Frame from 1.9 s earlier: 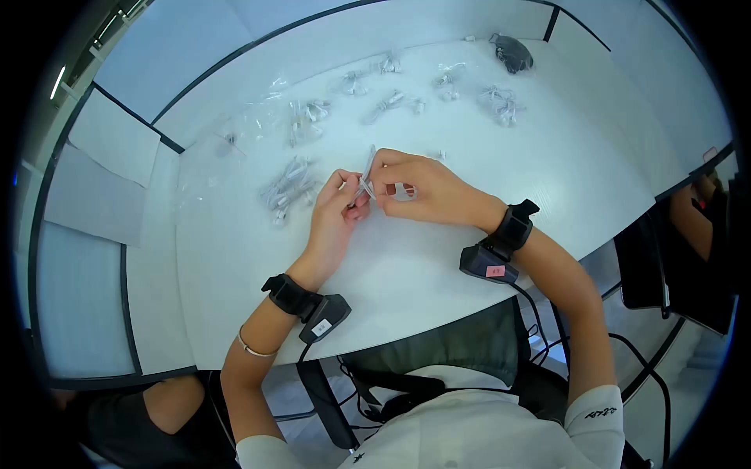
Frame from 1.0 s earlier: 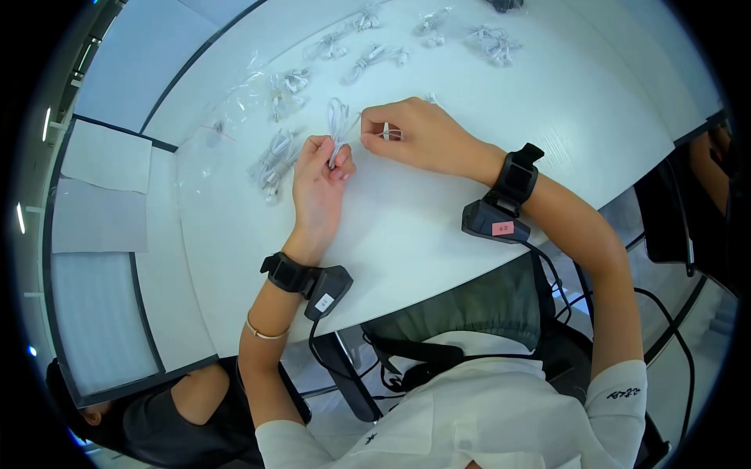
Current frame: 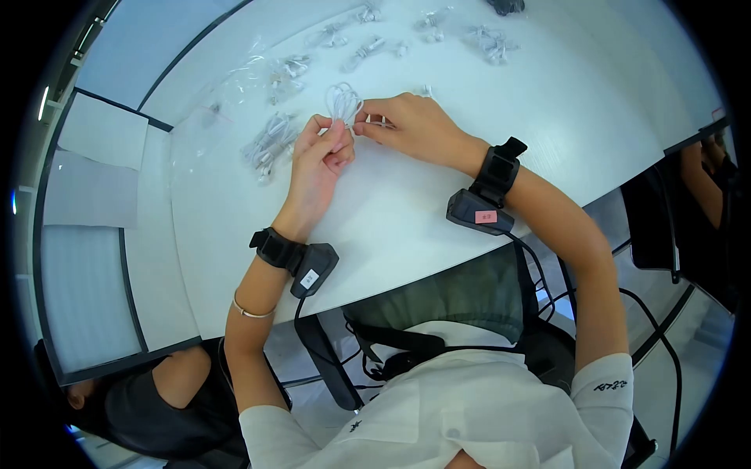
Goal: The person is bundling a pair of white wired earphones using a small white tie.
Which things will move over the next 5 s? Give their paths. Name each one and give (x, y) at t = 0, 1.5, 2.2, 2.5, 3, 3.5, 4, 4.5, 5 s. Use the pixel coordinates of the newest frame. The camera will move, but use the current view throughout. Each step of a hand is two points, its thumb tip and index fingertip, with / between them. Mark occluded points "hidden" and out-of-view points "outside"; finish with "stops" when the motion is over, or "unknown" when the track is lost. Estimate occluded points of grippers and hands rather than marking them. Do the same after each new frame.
white wired earphones: (343, 110) (346, 112) (349, 117) (349, 120) (351, 122) (360, 103) (353, 111) (359, 102) (360, 110)
left hand: (339, 120)/(329, 135) (328, 113)/(341, 117) (332, 117)/(339, 126) (333, 121)/(345, 126) (333, 117)/(347, 124) (343, 122)/(332, 109) (331, 125)/(339, 106) (340, 119)/(345, 110) (347, 124)/(352, 131)
right hand: (362, 129)/(364, 124) (355, 126)/(358, 117) (359, 134)/(340, 94) (359, 129)/(345, 106) (359, 127)/(352, 111) (364, 112)/(362, 97) (359, 119)/(354, 103) (362, 111)/(361, 96) (358, 126)/(348, 103)

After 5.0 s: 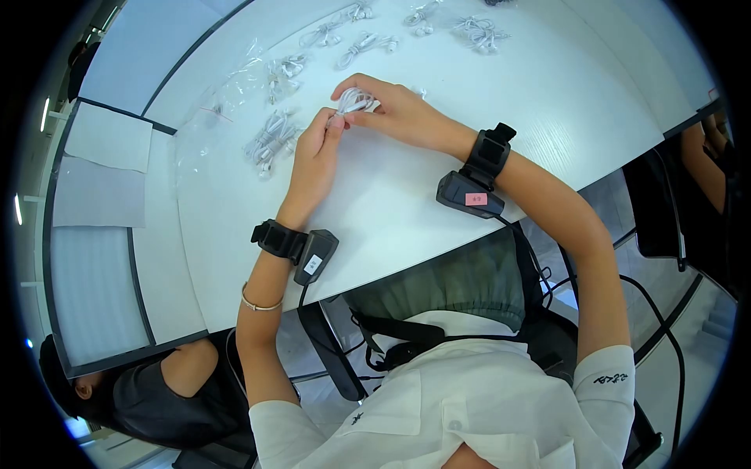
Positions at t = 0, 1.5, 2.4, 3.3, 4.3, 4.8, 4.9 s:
white wired earphones: (351, 104) (325, 105) stops
left hand: (339, 118)/(345, 124) (319, 114)/(340, 115) (327, 111)/(347, 100) (327, 116)/(350, 115) (326, 112)/(344, 105) (330, 115)/(345, 109) (332, 117)/(347, 109)
right hand: (349, 119)/(339, 99) (354, 95)/(351, 83) (349, 131)/(344, 116) (349, 129)/(355, 126) (349, 131)/(351, 119) stops

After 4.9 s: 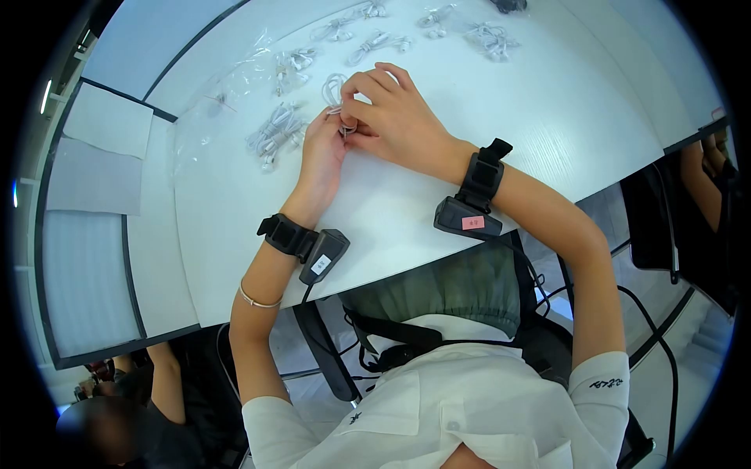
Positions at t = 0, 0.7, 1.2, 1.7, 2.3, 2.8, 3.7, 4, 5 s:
white wired earphones: (336, 101) (333, 95) (333, 96) (348, 94) (364, 110) (349, 103) (360, 107) (355, 107) (350, 99)
left hand: (341, 114)/(356, 107) (338, 109)/(354, 105) (329, 103)/(339, 111) (342, 110)/(338, 115) (355, 124)/(353, 123) (339, 114)/(334, 106) (348, 120)/(338, 117) (344, 122)/(336, 115) (347, 113)/(342, 102)
right hand: (354, 133)/(357, 121) (354, 131)/(351, 125) (352, 120)/(358, 104) (362, 95)/(370, 118) (361, 90)/(401, 117) (355, 105)/(395, 138) (357, 117)/(365, 115) (364, 123)/(365, 124) (362, 112)/(367, 115)

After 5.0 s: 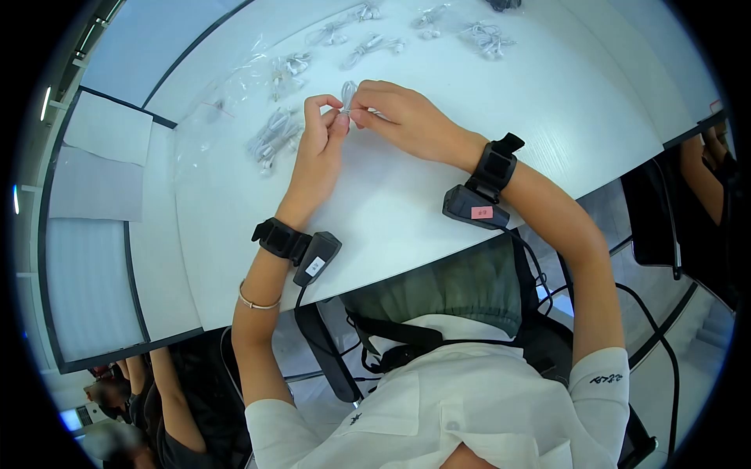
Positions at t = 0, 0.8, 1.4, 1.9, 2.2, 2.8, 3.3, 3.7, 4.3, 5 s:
white wired earphones: (347, 102) (352, 104) (347, 100) (345, 98) (349, 100) (346, 113) (350, 110) (353, 110) (353, 105) (360, 117)
left hand: (344, 116)/(339, 106) (345, 117)/(342, 114) (333, 112)/(327, 109) (325, 110)/(331, 104) (325, 113)/(333, 109) (333, 113)/(349, 118) (340, 110)/(356, 123) (342, 113)/(358, 131) (342, 109)/(355, 131) (345, 121)/(353, 151)
right hand: (360, 115)/(364, 117) (359, 117)/(362, 121) (359, 112)/(365, 119) (353, 111)/(361, 125) (354, 113)/(352, 99) (355, 126)/(349, 115) (356, 119)/(362, 115) (355, 122)/(364, 114) (353, 115)/(360, 111) (358, 108)/(354, 125)

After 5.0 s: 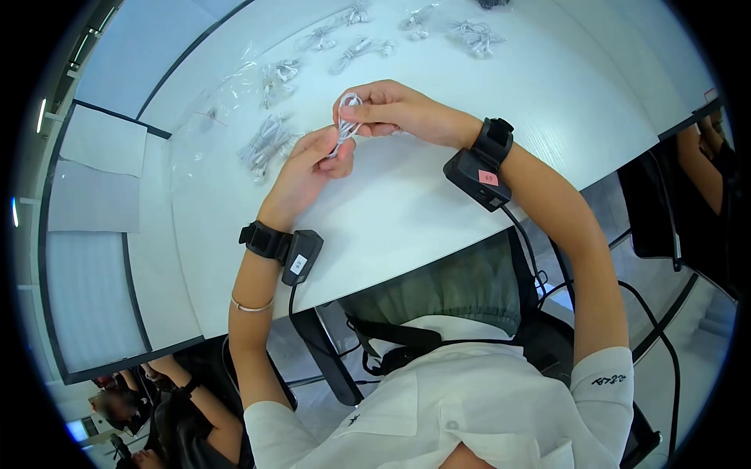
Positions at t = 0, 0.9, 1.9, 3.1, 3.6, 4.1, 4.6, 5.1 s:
white wired earphones: (347, 121) (322, 110) (288, 112) (313, 108) (309, 109) (307, 110) (312, 111) (325, 112)
left hand: (333, 126)/(343, 155) (311, 112)/(325, 132) (280, 114)/(300, 125) (306, 116)/(320, 135) (300, 116)/(319, 134) (297, 115)/(316, 133) (300, 116)/(321, 136) (314, 118)/(329, 140)
right hand: (345, 112)/(342, 130) (348, 120)/(346, 125) (366, 103)/(358, 100) (344, 126)/(343, 123) (349, 128)/(346, 120) (349, 130)/(345, 123) (354, 118)/(344, 106) (337, 134)/(345, 129)

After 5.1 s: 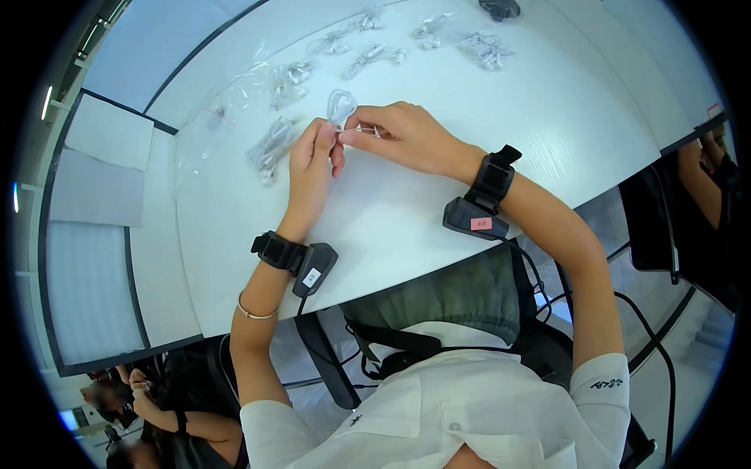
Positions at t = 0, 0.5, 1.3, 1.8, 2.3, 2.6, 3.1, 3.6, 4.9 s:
white wired earphones: (338, 117) (340, 118) (336, 131) (333, 140) (334, 144) (337, 138) (349, 108) (355, 101) (353, 102)
left hand: (327, 122)/(340, 145) (326, 119)/(343, 145) (320, 127)/(328, 161) (317, 122)/(338, 157) (319, 117)/(335, 165) (330, 124)/(358, 147) (341, 127)/(352, 122) (346, 131)/(334, 127) (346, 135)/(331, 129)
right hand: (350, 139)/(357, 134) (355, 123)/(365, 132) (348, 138)/(354, 125) (344, 151)/(364, 136) (344, 157)/(354, 140) (347, 147)/(359, 134) (355, 117)/(383, 119) (361, 105)/(368, 111) (360, 105)/(364, 115)

